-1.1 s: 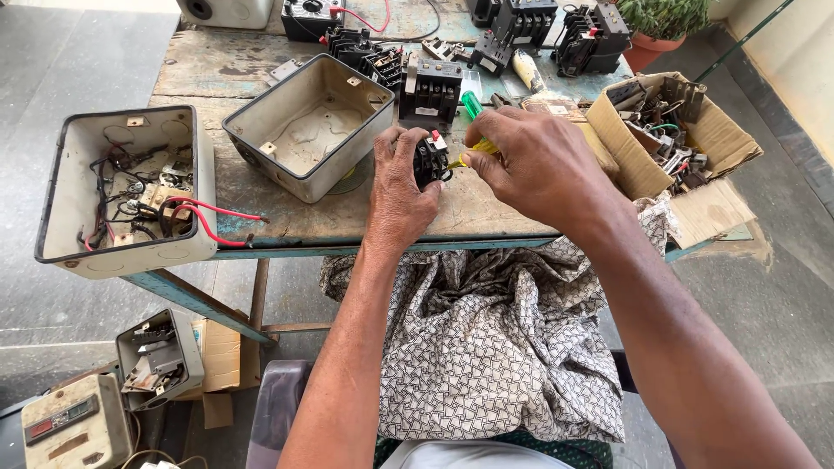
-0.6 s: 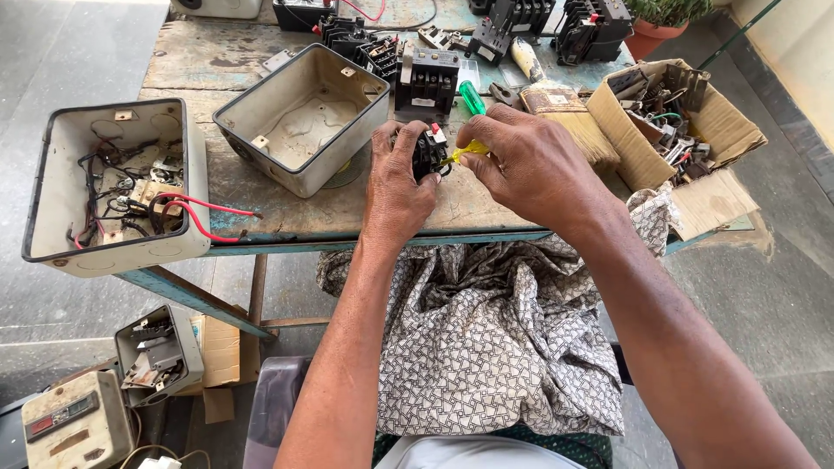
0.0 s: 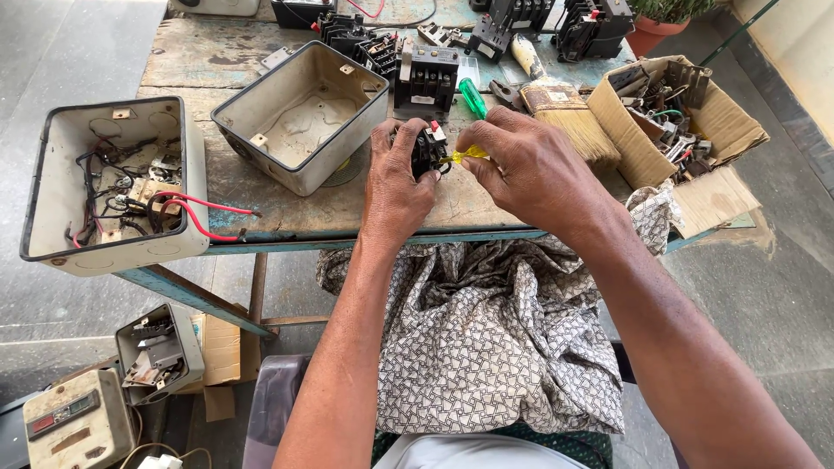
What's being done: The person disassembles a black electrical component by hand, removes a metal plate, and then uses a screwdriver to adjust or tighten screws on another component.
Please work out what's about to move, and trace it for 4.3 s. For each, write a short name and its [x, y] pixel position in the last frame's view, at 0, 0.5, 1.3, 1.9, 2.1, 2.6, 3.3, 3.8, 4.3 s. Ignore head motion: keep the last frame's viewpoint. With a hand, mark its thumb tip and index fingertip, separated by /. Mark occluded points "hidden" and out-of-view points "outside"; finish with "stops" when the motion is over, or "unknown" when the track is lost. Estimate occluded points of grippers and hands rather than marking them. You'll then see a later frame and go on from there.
yellow-handled screwdriver: [473, 152] [471, 157] [459, 153] [450, 155] [448, 159] hidden hidden [446, 164] [532, 151]
left hand: [436, 176]/[425, 124] [436, 176]/[429, 126] [426, 174]/[429, 125] [426, 173]/[428, 124] [427, 175]/[428, 125] [427, 174]/[427, 124] [422, 173]/[427, 121] [423, 175]/[427, 119] [427, 161]/[417, 115]
right hand: [467, 167]/[463, 149] [464, 168]/[464, 149] [450, 102]/[461, 128] [450, 151]/[475, 140] [456, 157]/[454, 142] [451, 158]/[468, 143] [447, 166]/[466, 146] [466, 156]/[445, 145] [517, 114]/[514, 113]

